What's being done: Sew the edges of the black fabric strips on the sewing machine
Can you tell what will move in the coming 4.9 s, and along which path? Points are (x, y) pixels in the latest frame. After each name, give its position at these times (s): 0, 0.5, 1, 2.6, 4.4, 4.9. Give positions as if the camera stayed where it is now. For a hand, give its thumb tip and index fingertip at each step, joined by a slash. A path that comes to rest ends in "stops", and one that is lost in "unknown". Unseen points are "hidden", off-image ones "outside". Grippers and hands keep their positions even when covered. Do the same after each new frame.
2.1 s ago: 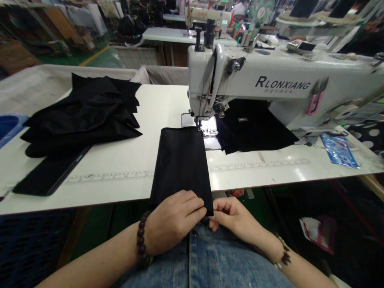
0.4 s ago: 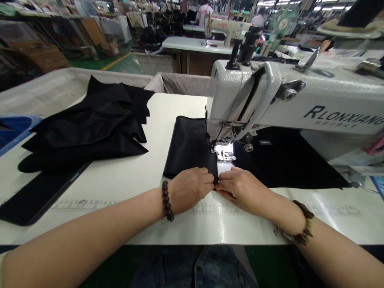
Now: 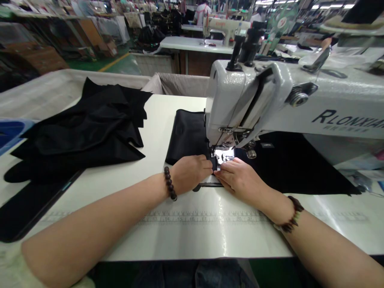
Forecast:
black fabric piece: (190, 139) (191, 130) (190, 127) hidden hidden hidden
left hand: (209, 174)/(209, 175) (204, 165)/(207, 164) (204, 160)/(209, 157) (194, 157)/(196, 159) (150, 208)/(160, 193) unknown
right hand: (216, 175)/(219, 180) (216, 170)/(213, 167) (216, 170)/(213, 166) unknown

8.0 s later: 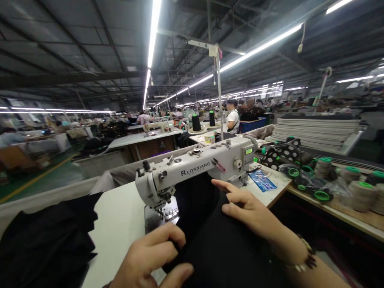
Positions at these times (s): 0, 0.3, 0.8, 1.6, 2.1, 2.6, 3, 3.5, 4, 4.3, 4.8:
black fabric piece: (217, 248) (184, 242) (149, 271) (146, 281) (139, 282) outside outside (148, 281) (148, 277) (149, 278) (147, 270)
left hand: (186, 261)/(171, 280) (156, 258)/(138, 280) (142, 226)/(145, 233) (135, 230)/(136, 233) (132, 231)/(127, 234) (89, 255)/(90, 256) (157, 224)/(162, 225) (157, 222)/(163, 222) (158, 220)/(163, 221) (158, 220)/(162, 222) outside
right hand: (220, 207)/(220, 218) (195, 211)/(197, 219) (158, 233)/(160, 245) (158, 239)/(164, 243) (154, 240)/(161, 242) outside (166, 238)/(168, 243) (166, 231)/(169, 237) (167, 231)/(168, 236) (168, 230)/(167, 235) outside

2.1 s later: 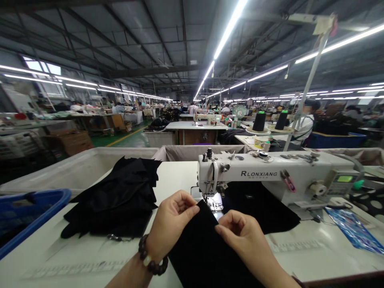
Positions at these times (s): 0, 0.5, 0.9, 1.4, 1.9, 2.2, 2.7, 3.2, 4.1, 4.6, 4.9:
black fabric piece: (204, 254) (173, 243) (192, 242) (194, 229) (194, 225) (194, 227) (199, 225) (205, 246) (203, 244) (201, 239) (197, 227)
left hand: (200, 205)/(195, 205) (180, 210)/(181, 211) (203, 204)/(206, 207) (202, 202)/(206, 205) (203, 201)/(206, 204) (202, 201)/(206, 205) outside/(213, 280) outside outside outside outside
right hand: (216, 223)/(221, 229) (206, 270)/(187, 262) (211, 222)/(211, 227) (210, 216)/(212, 223) (211, 216)/(210, 220) (212, 215)/(209, 219) outside outside outside outside outside

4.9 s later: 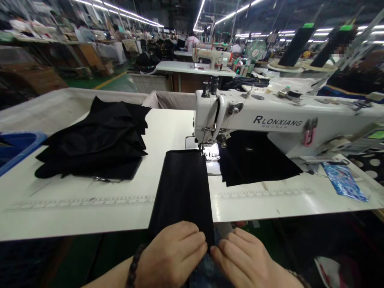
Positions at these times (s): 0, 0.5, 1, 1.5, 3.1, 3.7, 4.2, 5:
black fabric piece: (182, 194) (182, 164) (184, 146) (183, 133) (183, 111) stops
left hand: (205, 249)/(207, 253) (202, 210)/(200, 218) (200, 183)/(199, 185) (195, 167)/(197, 168) (190, 153)/(188, 146) (190, 191)/(198, 187) (188, 204)/(197, 198) (212, 183)/(225, 174)
right hand: (224, 253)/(216, 255) (212, 212)/(211, 220) (205, 182)/(209, 187) (205, 164)/(207, 169) (212, 158)/(210, 156) (239, 174)/(233, 174) (238, 173)/(227, 172) (264, 157)/(260, 156)

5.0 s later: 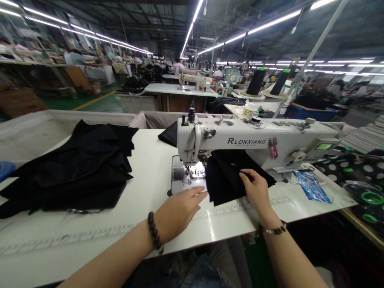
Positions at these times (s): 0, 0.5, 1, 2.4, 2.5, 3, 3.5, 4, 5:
black fabric piece: (236, 174) (268, 199) (260, 268) (183, 251) (182, 249) (177, 249) (139, 277) (166, 228) (170, 221)
left hand: (197, 202)/(208, 191) (236, 210)/(243, 212) outside (174, 194)/(177, 196) (173, 193)/(174, 196) (174, 193)/(169, 193) (142, 212)/(150, 210) (181, 177)/(186, 178) (182, 173)/(188, 175)
right hand: (243, 172)/(240, 171) (294, 272)/(276, 253) outside (193, 209)/(205, 213) (192, 208)/(203, 212) (187, 207)/(202, 210) (180, 257)/(147, 258) (189, 193)/(185, 194) (191, 186)/(187, 187)

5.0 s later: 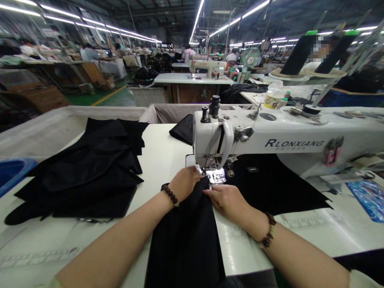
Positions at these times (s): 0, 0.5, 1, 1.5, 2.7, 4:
black fabric piece: (186, 238) (193, 203) (194, 202) (191, 233) (188, 248) (184, 199)
left hand: (198, 178)/(205, 180) (197, 174)/(205, 178) (198, 185)/(201, 176) outside/(202, 280) outside (207, 251)/(207, 256)
right hand: (210, 195)/(204, 195) (210, 195)/(208, 197) (214, 193)/(208, 189) outside outside (217, 249)/(223, 263)

